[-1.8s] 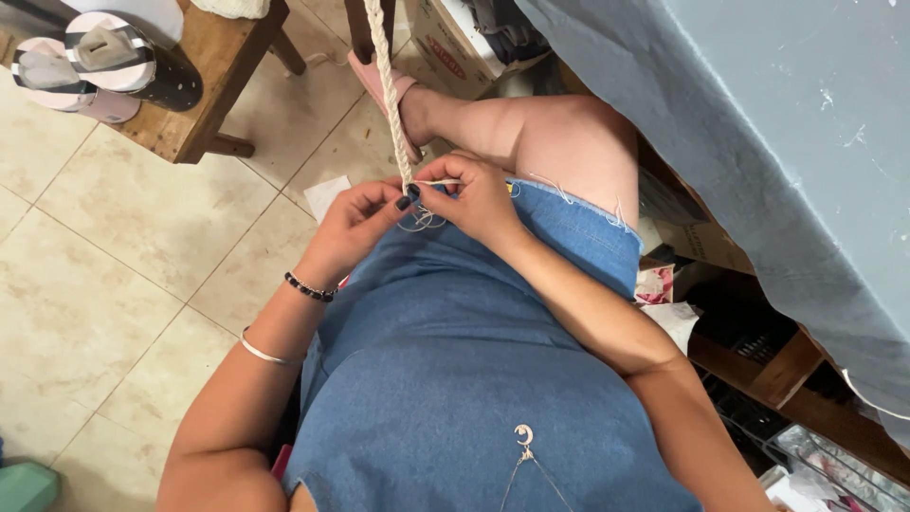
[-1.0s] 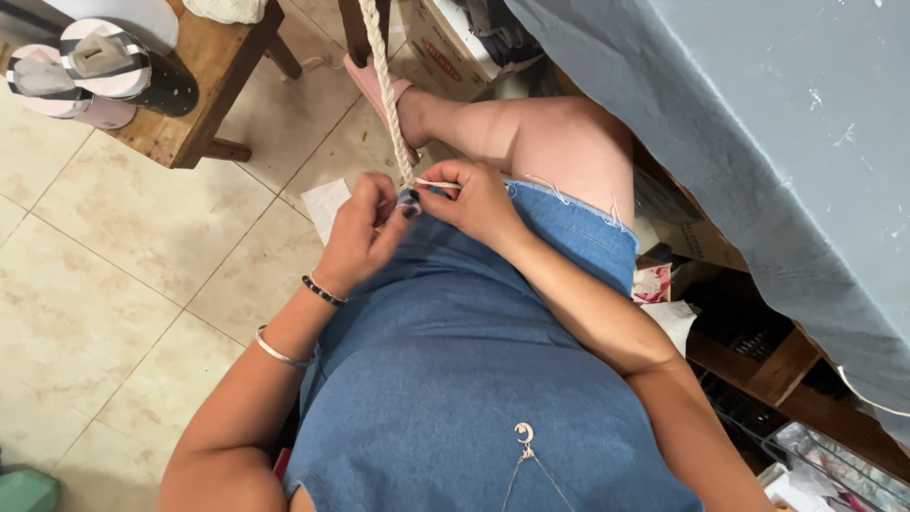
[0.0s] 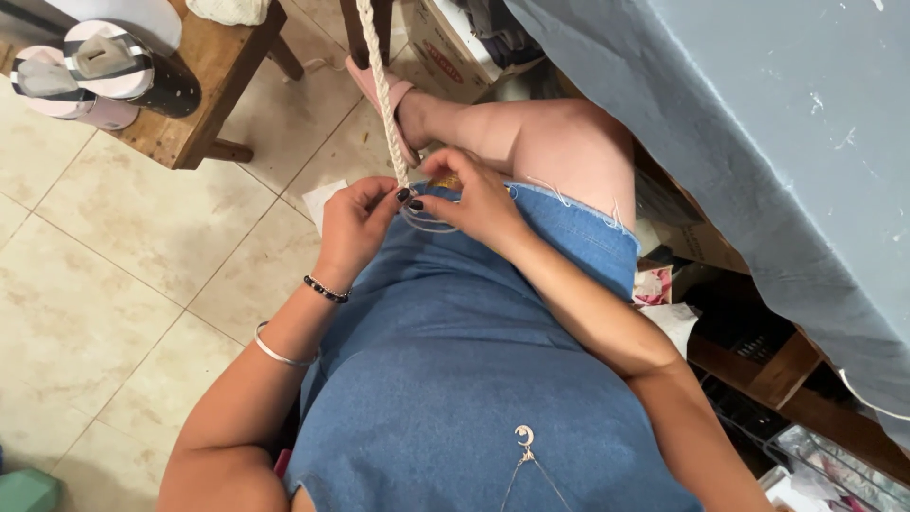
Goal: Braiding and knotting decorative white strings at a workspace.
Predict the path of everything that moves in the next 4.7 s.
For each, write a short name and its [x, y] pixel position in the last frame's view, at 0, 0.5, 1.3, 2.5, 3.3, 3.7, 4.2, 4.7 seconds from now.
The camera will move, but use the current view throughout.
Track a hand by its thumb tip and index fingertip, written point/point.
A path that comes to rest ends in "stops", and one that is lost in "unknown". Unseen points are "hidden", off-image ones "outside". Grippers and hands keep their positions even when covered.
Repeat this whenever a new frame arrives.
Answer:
white braided cord with loose strands: [390, 122] [388, 125] [393, 123] [388, 121] [391, 128] [395, 116] [384, 84] [402, 138]
right hand: [413, 204]/[417, 171] [445, 159]/[428, 144] [415, 188]/[414, 173] [425, 189]/[421, 193] [414, 200]/[405, 183] [421, 190]/[409, 162] [411, 202]/[414, 188] [418, 198]/[419, 187]

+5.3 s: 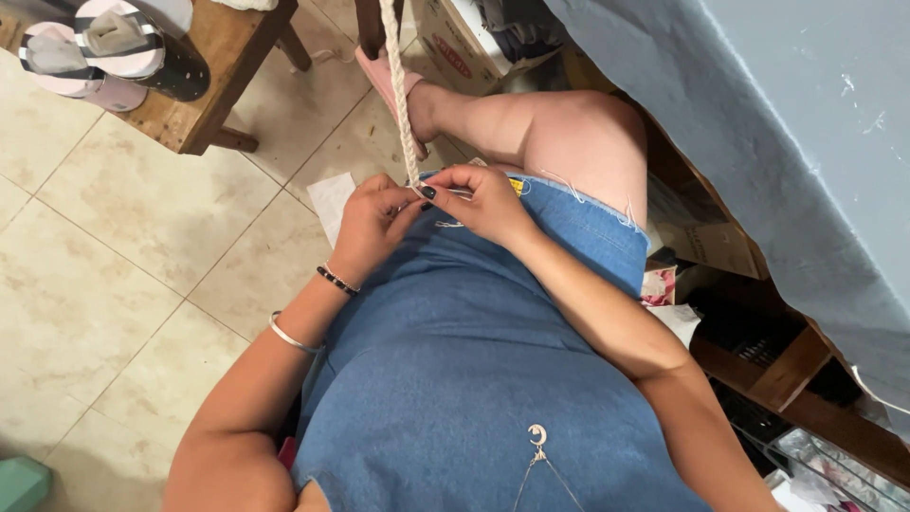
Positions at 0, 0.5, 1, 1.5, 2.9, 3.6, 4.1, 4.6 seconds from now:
right hand: [425, 192]/[426, 186] [431, 198]/[434, 191] [425, 205]/[427, 223] [430, 193]/[420, 169] [432, 199]/[434, 192] [425, 204]/[431, 221] [424, 216]/[422, 176] [431, 202]/[427, 191]

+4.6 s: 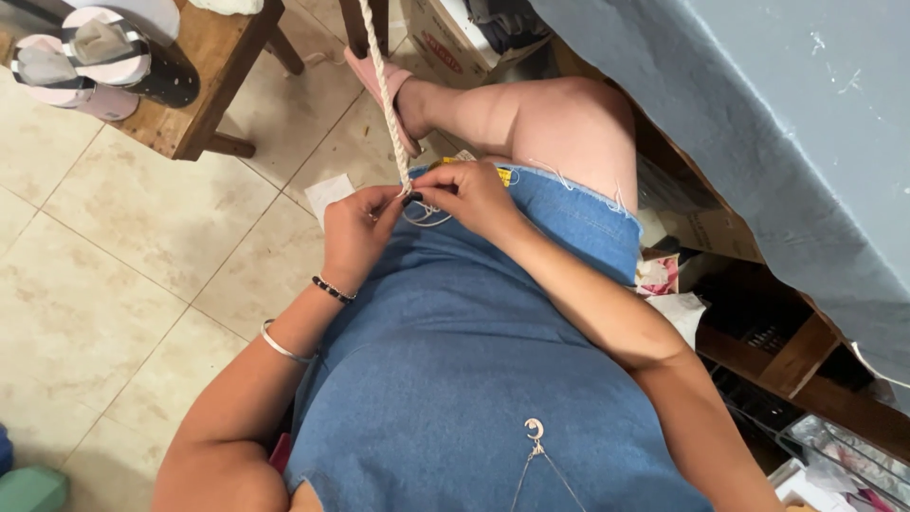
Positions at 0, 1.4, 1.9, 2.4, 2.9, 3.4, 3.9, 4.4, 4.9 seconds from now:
left hand: [404, 203]/[405, 192] [421, 226]/[407, 224] [408, 199]/[405, 196] [411, 200]/[410, 199] [410, 198]/[410, 194] [420, 198]/[419, 199] [405, 201]/[407, 199] [404, 203]/[401, 198] [398, 211]/[397, 205]
right hand: [415, 196]/[411, 185] [415, 204]/[415, 197] [423, 195]/[420, 190] [414, 214]/[415, 224] [414, 218]/[416, 223] [414, 217]/[416, 224] [415, 214]/[408, 175] [417, 199]/[408, 185] [411, 203]/[402, 192]

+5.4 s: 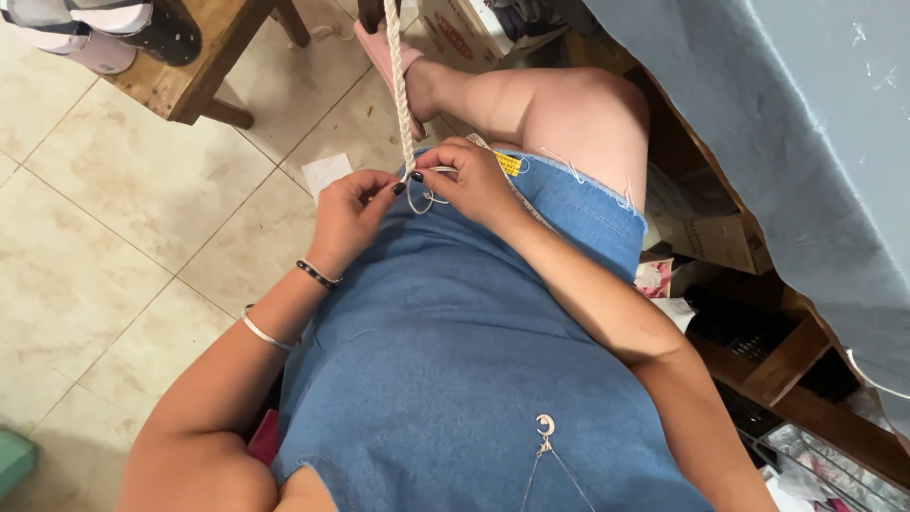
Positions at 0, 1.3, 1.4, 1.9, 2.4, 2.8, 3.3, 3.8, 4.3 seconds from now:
white braided cord with loose strands: [404, 117] [402, 107] [403, 107] [403, 100] [400, 103] [392, 102] [368, 85] [387, 88] outside
left hand: [399, 189]/[403, 184] [408, 181]/[409, 176] [408, 181]/[408, 176] [411, 174]/[414, 173] [406, 184]/[409, 179] [395, 170]/[395, 161] [369, 145]/[373, 138] [392, 167]/[393, 161] [393, 173]/[396, 163]
right hand: [419, 175]/[419, 165] [418, 183]/[419, 175] [419, 181]/[419, 174] [414, 189]/[418, 193] [412, 195]/[409, 146] [405, 167]/[397, 146] [433, 122]/[410, 108] [398, 163]/[400, 155] [406, 161]/[403, 150]

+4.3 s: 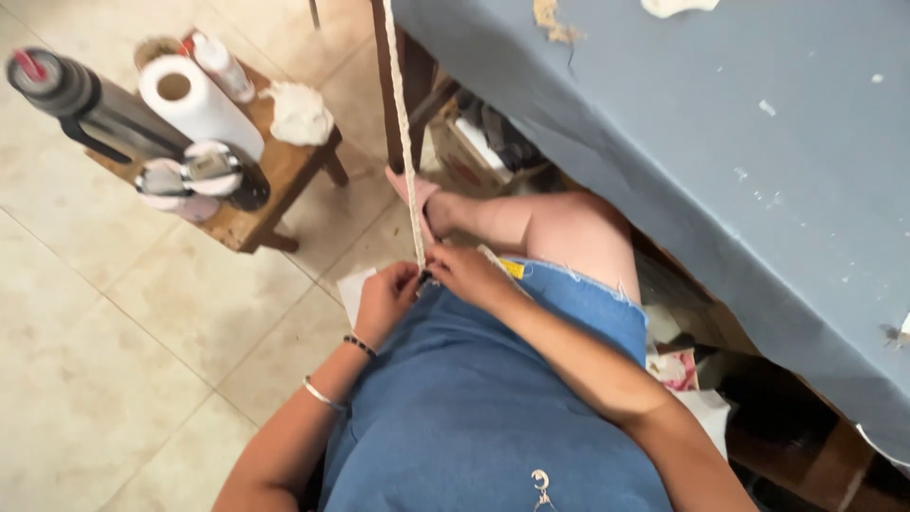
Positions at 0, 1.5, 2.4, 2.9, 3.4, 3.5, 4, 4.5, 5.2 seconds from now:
white braided cord with loose strands: [407, 154] [419, 222] [417, 222] [413, 219] [419, 218] [418, 218] [417, 220] [413, 220] [397, 78]
left hand: [418, 281]/[420, 272] [428, 292]/[428, 294] [413, 272]/[410, 261] [418, 271]/[420, 267] [421, 281]/[425, 277] [421, 284]/[426, 278] [417, 282]/[422, 276] [416, 280]/[419, 274] [421, 271]/[420, 267]
right hand: [429, 270]/[426, 262] [431, 278]/[428, 273] [430, 276]/[429, 272] [433, 274]/[431, 268] [423, 290]/[431, 291] [423, 293]/[433, 292] [430, 279]/[424, 265] [426, 277]/[422, 270] [434, 266]/[429, 258]

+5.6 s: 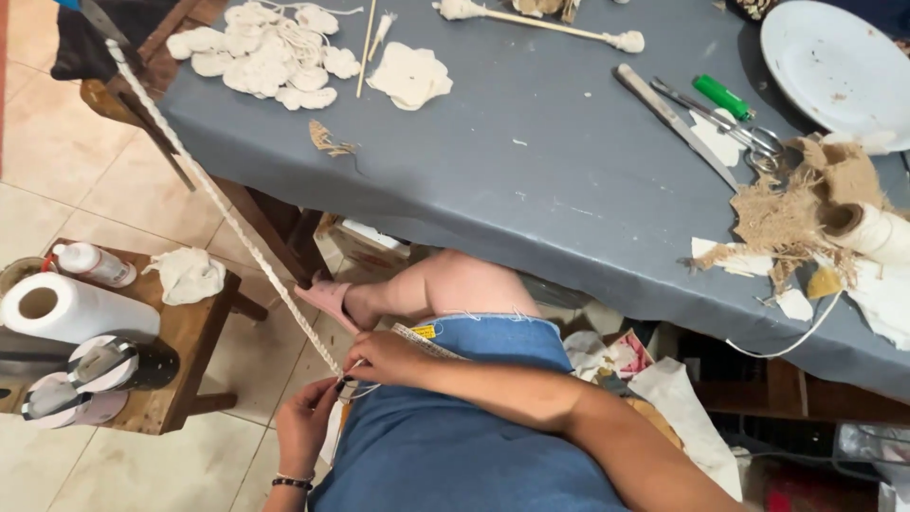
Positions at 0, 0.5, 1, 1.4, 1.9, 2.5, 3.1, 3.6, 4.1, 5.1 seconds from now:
white braided cord with loose strands: [245, 236] [316, 323] [321, 334] [320, 334] [326, 331] [320, 335] stops
left hand: [337, 388]/[339, 385] [353, 390]/[354, 388] [359, 391]/[351, 390] [344, 381]/[346, 376] [348, 378]/[350, 374] [343, 386]/[341, 376] [347, 387]/[350, 391] [361, 393]/[353, 392] [348, 384]/[351, 380] [346, 380]/[345, 376]
right hand: [347, 373]/[346, 371] [352, 373]/[348, 367] [350, 380]/[350, 371] [350, 378]/[348, 370] [354, 388]/[361, 386] [351, 377]/[346, 371] [349, 378]/[344, 375] [350, 386]/[349, 379] [353, 381]/[350, 377] [356, 386]/[355, 388]

